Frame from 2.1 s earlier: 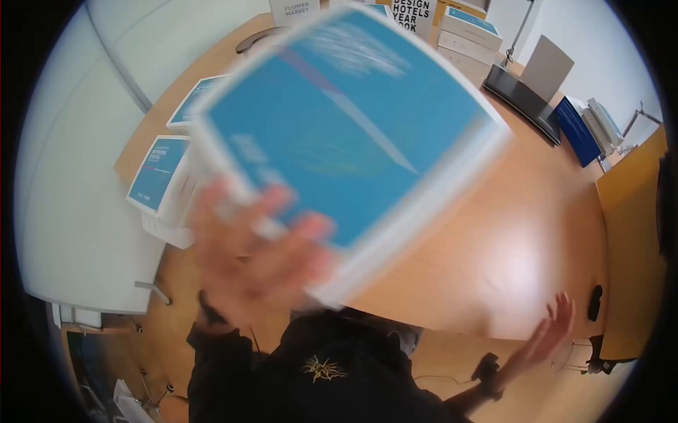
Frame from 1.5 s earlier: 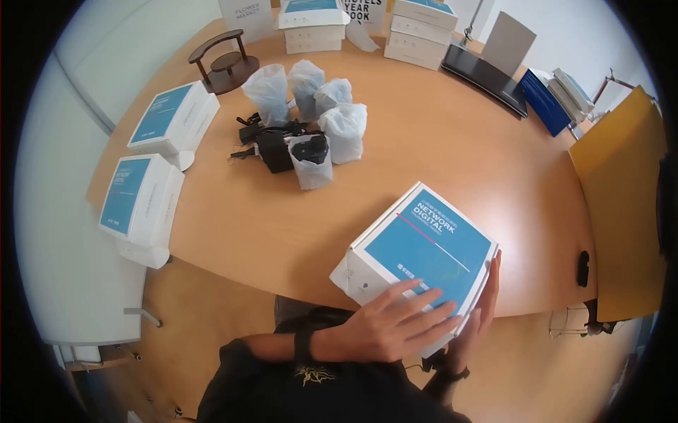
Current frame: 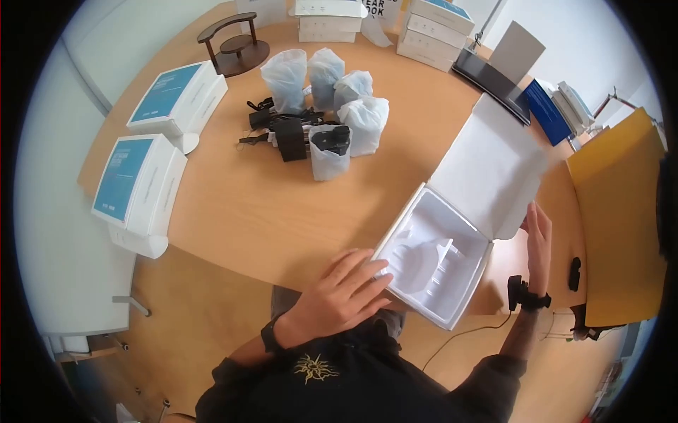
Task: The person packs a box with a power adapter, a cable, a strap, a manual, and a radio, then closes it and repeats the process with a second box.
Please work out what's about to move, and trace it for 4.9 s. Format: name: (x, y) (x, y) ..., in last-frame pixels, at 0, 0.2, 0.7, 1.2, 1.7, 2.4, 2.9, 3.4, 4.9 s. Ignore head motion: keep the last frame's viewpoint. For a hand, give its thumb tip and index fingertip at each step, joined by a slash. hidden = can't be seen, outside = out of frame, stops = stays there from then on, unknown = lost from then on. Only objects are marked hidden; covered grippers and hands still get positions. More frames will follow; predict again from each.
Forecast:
radio in white plastic bag: (329, 151) (329, 151) (329, 151) (329, 159) (472, 235) (455, 269) (449, 280) stops
black power adapter: (289, 134) (289, 134) (289, 134) (289, 134) (289, 134) (289, 134) (289, 134) (289, 134) (434, 240)
right hand: (529, 205)/(518, 203) (526, 185)/(533, 174) (359, 177)/(349, 120) (344, 175)/(326, 135) (483, 257)/(487, 209) (459, 266)/(466, 243) (459, 269)/(467, 247) (471, 239)/(477, 208) (438, 258)/(437, 230)

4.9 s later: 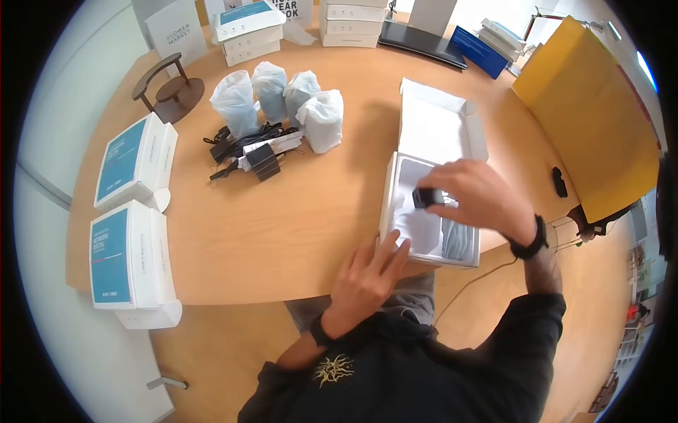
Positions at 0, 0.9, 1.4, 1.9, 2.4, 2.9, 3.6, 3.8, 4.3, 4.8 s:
black power adapter: (427, 198) (412, 237) stops
coiled black cable with white manual: hidden (268, 142) (258, 142) (260, 145) (246, 115) (301, 127) (467, 171) (459, 172) (426, 184) (426, 184)
right hand: (436, 212)/(425, 188) (342, 127)/(310, 93) (289, 139)/(274, 131) (283, 139)/(271, 130) (274, 110)/(258, 98) (333, 123)/(314, 101) (481, 171)/(481, 149) (477, 179)/(474, 160) (449, 173)/(453, 159) (324, 163)/(321, 155)

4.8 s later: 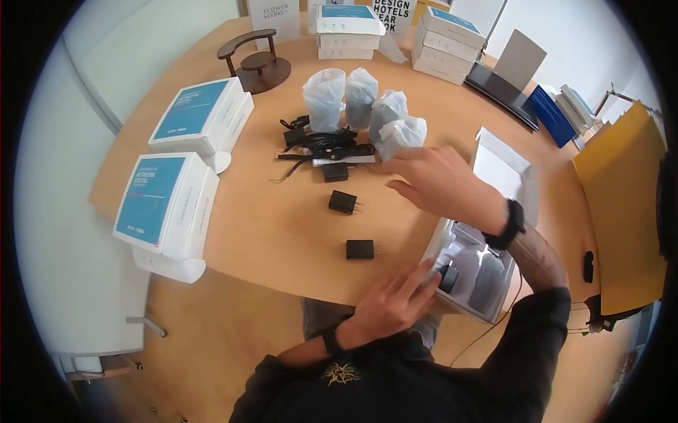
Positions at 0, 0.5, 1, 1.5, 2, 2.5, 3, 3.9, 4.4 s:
white and blue cardboard box: (472, 259) (470, 252) (475, 248) stops
black wrist strap: (309, 159) (324, 151) (495, 191) (494, 218) (478, 227) (478, 227) (480, 233) (483, 227) (483, 227)
right hand: (396, 185)/(394, 176) (366, 149)/(367, 149) (532, 206)/(534, 203) (527, 229)/(531, 231) (499, 253)/(500, 254) (496, 249)/(495, 249) (508, 255)/(499, 254) (548, 202)/(539, 191) (542, 205)/(528, 193)

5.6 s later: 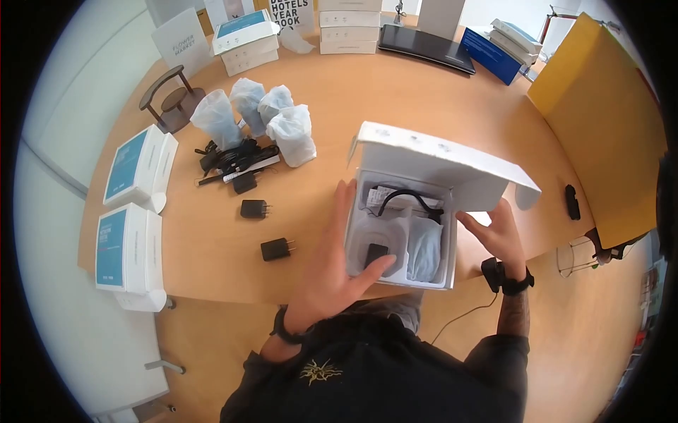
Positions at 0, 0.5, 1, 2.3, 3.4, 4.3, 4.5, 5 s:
white and blue cardboard box: (408, 217) (404, 236) (393, 240) (387, 238) (417, 243) (406, 230) stops
left hand: (388, 262)/(346, 183) (346, 301)/(317, 231) (338, 302)/(345, 267) (332, 296)/(343, 285) (341, 297)/(329, 266) (326, 286)/(331, 269) (331, 280)/(334, 269) (339, 277)/(346, 267)
right hand: (456, 217)/(460, 198) (472, 262)/(460, 212) (425, 303)/(443, 259) (448, 301)/(453, 284) (427, 311)/(451, 302) (428, 301)/(439, 274) (433, 297)/(439, 275) (437, 288)/(448, 267)

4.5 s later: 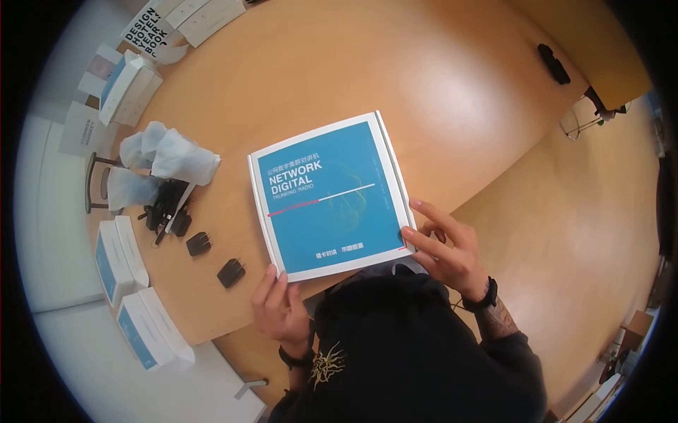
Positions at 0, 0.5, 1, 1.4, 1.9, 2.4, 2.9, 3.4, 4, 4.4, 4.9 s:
white and blue cardboard box: (328, 198) (332, 193) (337, 191) (410, 145) (516, 73) stops
white and blue cardboard box: (144, 328) (144, 328) (144, 328) (144, 328) (144, 328) (144, 328) (148, 331) (208, 267) (317, 240) (306, 245) (301, 243)
left hand: (291, 279)/(281, 272) (295, 274)/(290, 265) (281, 282)/(244, 261) (283, 282)/(266, 263) (290, 280)/(283, 264) (194, 322)/(163, 322) (181, 344)/(147, 350) (246, 340)/(233, 341) (393, 353)/(362, 326) (410, 353)/(365, 330) (432, 338)/(380, 334)
right hand: (411, 249)/(401, 229) (413, 236)/(409, 214) (312, 269)/(305, 224) (391, 222)/(397, 167) (523, 124)/(525, 84) (501, 133)/(517, 101) (488, 133)/(495, 110) (391, 245)/(389, 184) (418, 215)/(439, 135) (414, 266)/(410, 161) (393, 247)/(386, 177)

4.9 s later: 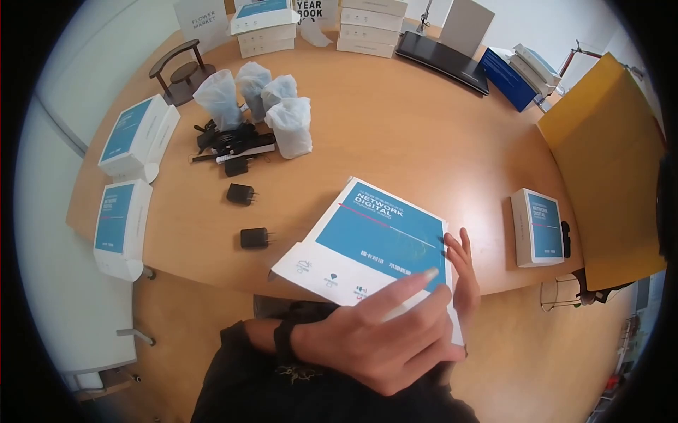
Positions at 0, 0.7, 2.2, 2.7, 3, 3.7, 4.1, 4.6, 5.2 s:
white and blue cardboard box: (379, 252) (394, 248) (373, 228) stops
black power adapter: (254, 238) (254, 238) (254, 238) (258, 239) (319, 263) (348, 256) stops
left hand: (458, 345)/(432, 328) (358, 301)/(362, 282) (338, 297)/(356, 279) (252, 252)/(250, 223) (312, 266)/(317, 230) (260, 218)/(251, 199) (241, 145)/(238, 128) (238, 129)/(235, 123) (238, 134)/(231, 131)
right hand: (417, 294)/(449, 244) (439, 267)/(454, 228) (453, 184)/(479, 140) (441, 270)/(462, 226) (442, 260)/(454, 226) (437, 261)/(438, 237) stops

